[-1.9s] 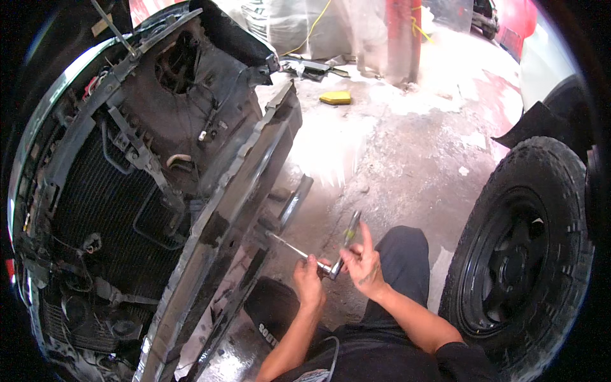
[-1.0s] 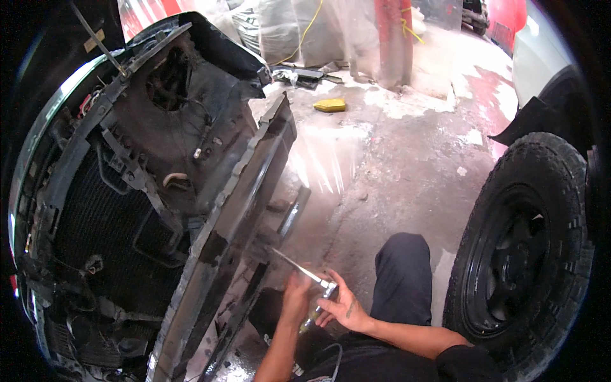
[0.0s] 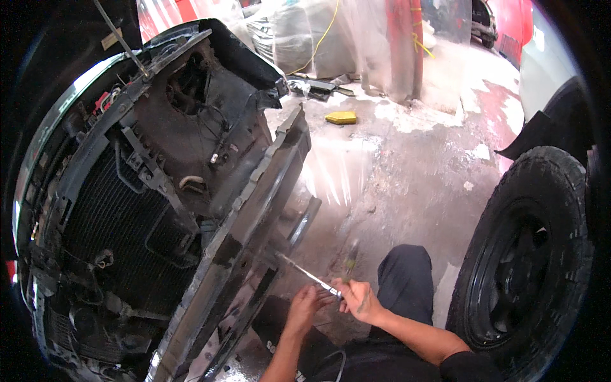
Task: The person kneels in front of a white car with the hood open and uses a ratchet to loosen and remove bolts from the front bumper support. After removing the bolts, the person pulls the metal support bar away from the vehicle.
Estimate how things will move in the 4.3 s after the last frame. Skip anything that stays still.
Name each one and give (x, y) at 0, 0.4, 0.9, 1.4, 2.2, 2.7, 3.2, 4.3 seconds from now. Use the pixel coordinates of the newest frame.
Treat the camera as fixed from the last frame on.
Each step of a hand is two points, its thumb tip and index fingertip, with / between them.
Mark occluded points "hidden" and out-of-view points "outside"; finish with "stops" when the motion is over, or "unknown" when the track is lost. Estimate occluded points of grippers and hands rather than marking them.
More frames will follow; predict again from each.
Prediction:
left hand: (312, 286)/(323, 280) (320, 278)/(327, 279) (326, 310)/(330, 295) (342, 304)/(333, 293) (320, 271)/(328, 274) (326, 293)/(331, 288) (331, 323)/(328, 314) (377, 223)/(365, 228)
right hand: (337, 287)/(337, 286) (349, 292)/(353, 276) (347, 283)/(338, 283) (342, 305)/(338, 284) (350, 299)/(351, 274) (343, 281)/(339, 276) (344, 297)/(327, 277) (349, 287)/(352, 282)

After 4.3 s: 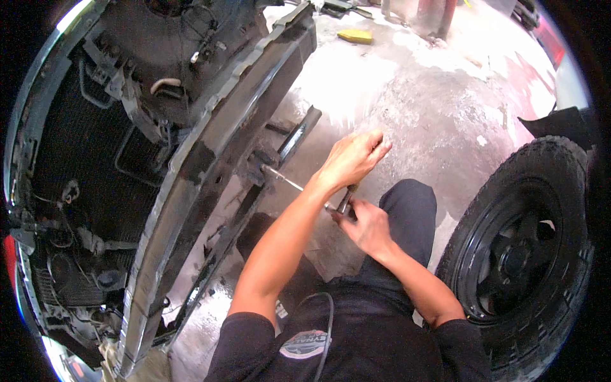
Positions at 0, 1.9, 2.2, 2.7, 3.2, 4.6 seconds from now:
chrome ratchet wrench with long extension: (330, 207) (327, 217) (333, 208) (313, 195) (320, 204) (307, 205)
left hand: (388, 146)/(373, 150) (339, 224)/(338, 207) (348, 223)/(345, 217) (341, 223)/(339, 212) (334, 243)/(329, 244) (316, 252)/(316, 268)
right hand: (344, 215)/(348, 210) (326, 225)/(319, 209) (329, 221)/(319, 203) (322, 205)/(320, 190) (323, 206)/(317, 196) (315, 209)/(318, 208)

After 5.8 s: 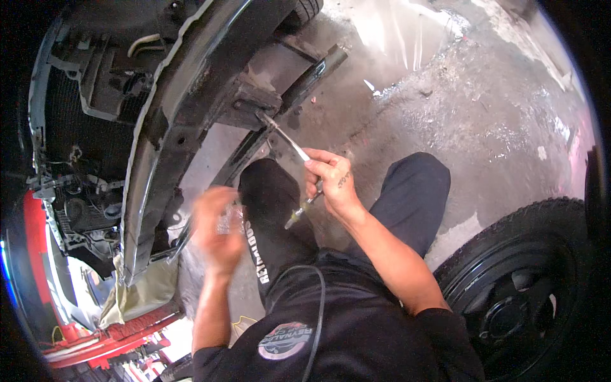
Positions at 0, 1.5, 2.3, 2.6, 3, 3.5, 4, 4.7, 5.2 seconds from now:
chrome ratchet wrench with long extension: (305, 159) (337, 170) (316, 189) (322, 188) (341, 194) (330, 186) (321, 206) (305, 159) (321, 149)
left hand: (229, 204)/(225, 192) (150, 165)/(126, 154) (159, 165)/(131, 153) (166, 167)/(131, 152) (159, 171)/(139, 153) (160, 174)/(137, 155) (166, 169)/(137, 154) (172, 168)/(136, 154) (259, 210)/(252, 194)
right hand: (309, 159)/(301, 152) (340, 175)/(337, 167) (316, 196)/(315, 183) (321, 197)/(324, 183) (339, 201)/(342, 187) (328, 196)/(328, 184) (320, 213)/(322, 199) (306, 169)/(306, 152) (319, 156)/(321, 145)

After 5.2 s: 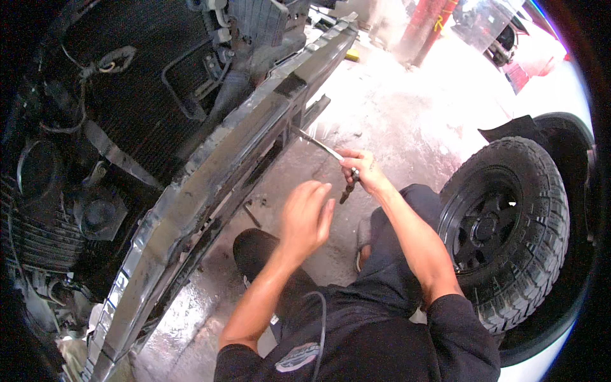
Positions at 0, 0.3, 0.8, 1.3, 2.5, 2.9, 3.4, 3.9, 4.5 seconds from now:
chrome ratchet wrench with long extension: (340, 159) (337, 163) (333, 164) (331, 158) (333, 157) (338, 165) (314, 217) (291, 236) (279, 247)
left hand: (325, 197)/(323, 180) (350, 188)/(352, 186) (345, 189)/(345, 193) (347, 188)/(346, 190) (346, 189)/(340, 203) (346, 199)/(342, 200) (312, 227)/(316, 229) (290, 236)/(297, 246) (277, 245)/(282, 256)
right hand: (342, 161)/(336, 158) (341, 165)/(337, 163) (330, 166)/(340, 166) (334, 164)/(341, 164) (333, 159)/(342, 161) (339, 169)/(346, 172) (317, 226)/(314, 219) (209, 166)/(206, 129) (194, 191)/(205, 158)

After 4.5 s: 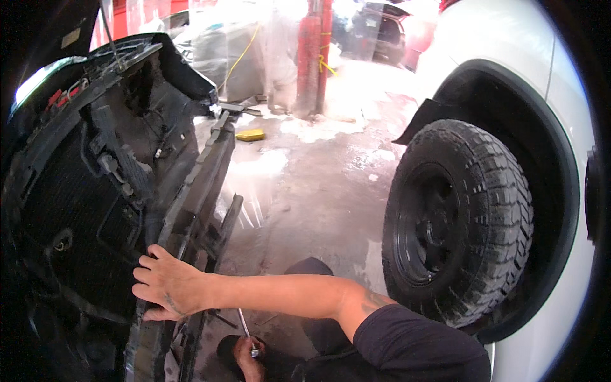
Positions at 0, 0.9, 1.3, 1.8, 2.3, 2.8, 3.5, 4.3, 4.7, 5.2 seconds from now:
chrome ratchet wrench with long extension: (249, 338) (254, 332) (249, 342) (264, 359) outside outside outside outside outside outside
left hand: (246, 338)/(255, 344) (252, 335)/(265, 337) (254, 348)/(265, 348) (255, 356)/(258, 353) outside outside outside outside outside unknown
right hand: (153, 319)/(151, 294) (141, 324)/(132, 297) (139, 326)/(127, 298) (150, 311)/(145, 296) (151, 280)/(142, 268) (153, 252)/(145, 243) (172, 352)/(148, 348) outside outside outside

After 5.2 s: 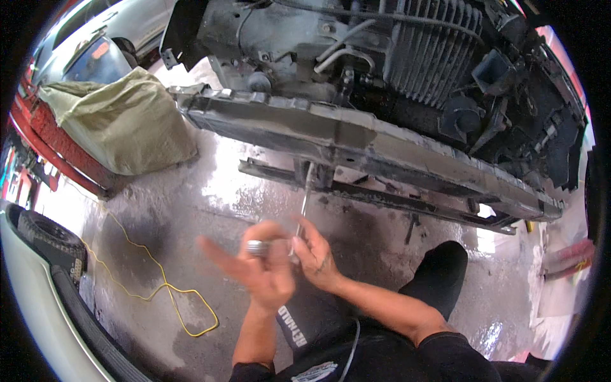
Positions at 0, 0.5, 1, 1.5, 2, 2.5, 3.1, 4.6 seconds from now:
chrome ratchet wrench with long extension: (297, 236) (306, 217) (293, 247) (307, 243) (298, 243) (298, 239) (301, 214) (310, 239)
left hand: (273, 240)/(221, 217) (293, 253)/(265, 222) (278, 255)/(306, 253) (322, 260)/(306, 244) (295, 263)/(287, 244) (272, 252)/(301, 244) (309, 251)/(294, 234) (313, 258)/(294, 247)
right hand: (298, 240)/(296, 216) (286, 266)/(259, 245) (305, 260)/(301, 250) (330, 271)/(328, 263) (289, 268)/(290, 253) (293, 265)/(297, 250) (291, 270)/(269, 250) (305, 229)/(303, 235)

